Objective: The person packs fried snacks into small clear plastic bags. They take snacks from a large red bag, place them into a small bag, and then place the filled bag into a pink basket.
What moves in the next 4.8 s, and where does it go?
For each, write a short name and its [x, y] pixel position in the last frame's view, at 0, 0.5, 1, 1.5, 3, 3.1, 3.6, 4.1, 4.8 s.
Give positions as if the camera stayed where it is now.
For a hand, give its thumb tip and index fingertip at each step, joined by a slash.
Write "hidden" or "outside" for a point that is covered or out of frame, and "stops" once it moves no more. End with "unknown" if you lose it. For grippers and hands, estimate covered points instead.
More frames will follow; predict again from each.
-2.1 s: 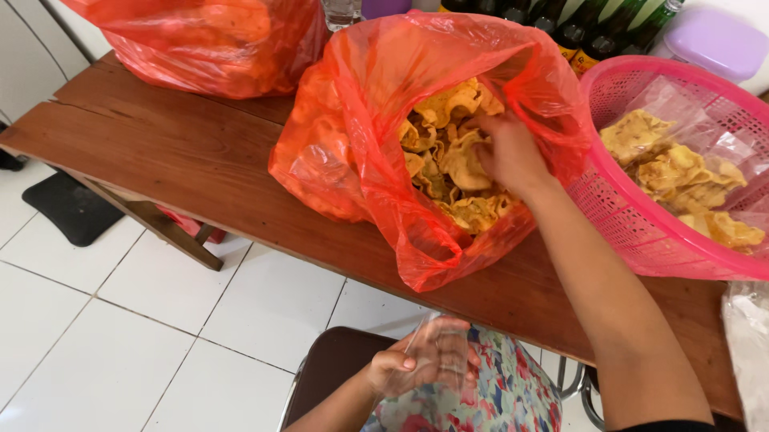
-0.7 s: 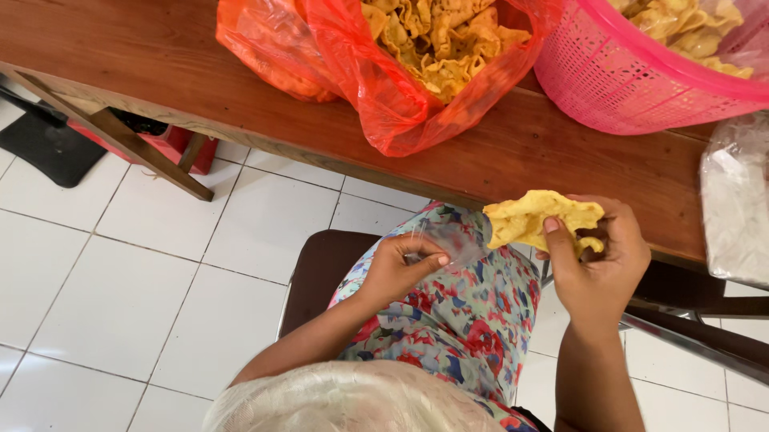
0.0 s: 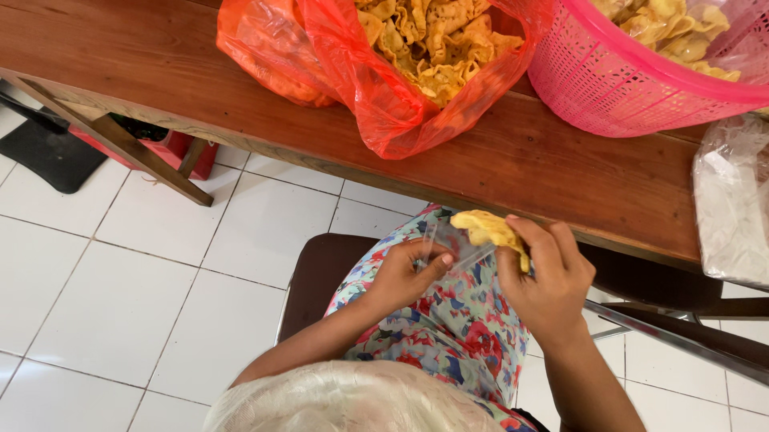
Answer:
small clear plastic bag: [451, 254] [449, 262] [444, 264] [448, 272] [447, 256] [448, 259] [447, 254] [446, 269] [429, 224]
large yellow fried cracker: [490, 232] [474, 228] [480, 237] [478, 244] [453, 244] [454, 247] [439, 261] [421, 280] [418, 239]
left hand: [448, 259]/[451, 259] [434, 245]/[458, 250] [417, 229]/[449, 244] [429, 242]/[451, 250] [437, 197]/[474, 192] [442, 200]/[476, 196] [460, 206]/[481, 218] [484, 231]/[501, 219] [394, 239]/[447, 217]
right hand: [515, 237]/[516, 218] [486, 228]/[493, 213] [502, 240]/[504, 226] [487, 242]/[488, 214] [487, 225]/[481, 218] [487, 223]/[481, 216] [475, 260]/[464, 236] [472, 287]/[451, 266] [475, 235]/[482, 231]

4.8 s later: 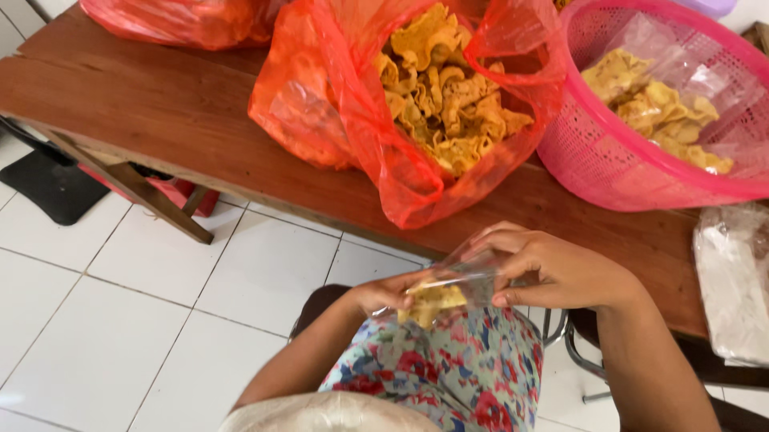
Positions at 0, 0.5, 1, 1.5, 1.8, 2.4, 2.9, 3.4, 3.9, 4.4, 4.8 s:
small clear plastic bag: [445, 290] [402, 261] [403, 281] [396, 266] [398, 269] [401, 271] [402, 270] [408, 267] [424, 270] [458, 311] [466, 327]
large yellow fried cracker: [430, 301] [387, 280] [387, 299] [381, 282] [383, 286] [387, 287] [388, 286] [395, 285] [409, 292] [436, 326] [442, 343]
small yellow fried cracker: hidden hidden hidden hidden hidden hidden [459, 36] [462, 81] [478, 193] [510, 261] [539, 288]
left hand: [409, 302]/[458, 278] [359, 282]/[419, 259] [355, 265]/[402, 277] [353, 253]/[416, 259] [357, 257]/[415, 264] [360, 259]/[419, 264] [363, 257]/[418, 264] [370, 260]/[424, 260] [383, 273]/[435, 262] [426, 293]/[462, 294] [427, 307]/[463, 316]
right hand: [493, 311]/[498, 306] [446, 80]/[428, 60] [468, 52]/[470, 35] [473, 45]/[495, 30] [479, 72]/[475, 60] [454, 70]/[453, 71] [473, 45]/[475, 13] [463, 103]/[457, 66] [487, 210]/[472, 177] [526, 272]/[507, 246] [551, 301]/[528, 275]

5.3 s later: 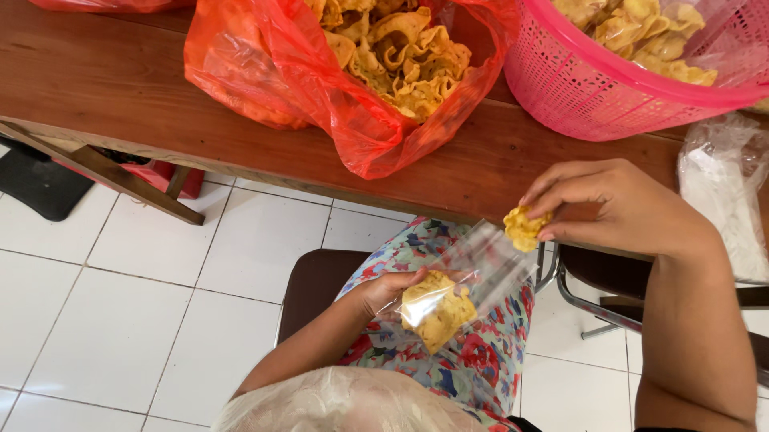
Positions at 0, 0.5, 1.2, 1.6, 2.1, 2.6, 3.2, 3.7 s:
small clear plastic bag: [461, 286] [475, 297] [465, 293] [461, 293] [460, 282] [464, 273] [443, 250] [414, 219]
large yellow fried cracker: [437, 310] [449, 310] [443, 309] [441, 307] [440, 293] [445, 301] [420, 273] [394, 239]
small yellow fried cracker: [525, 228] [499, 291] [474, 301] [470, 300] [461, 283] [471, 284] [440, 268] [412, 233]
left hand: [424, 266]/[469, 278] [439, 268]/[475, 285] [444, 264]/[474, 290] [444, 265]/[473, 284] [438, 252]/[475, 254] [417, 278]/[468, 281] [404, 272]/[454, 246] [376, 229]/[425, 216]
right hand: [546, 238]/[535, 219] [525, 284]/[503, 278] [496, 296]/[471, 275] [494, 292]/[467, 286] [497, 299]/[462, 274] [509, 243]/[507, 267] [491, 188]/[470, 187] [456, 37]/[463, 31]

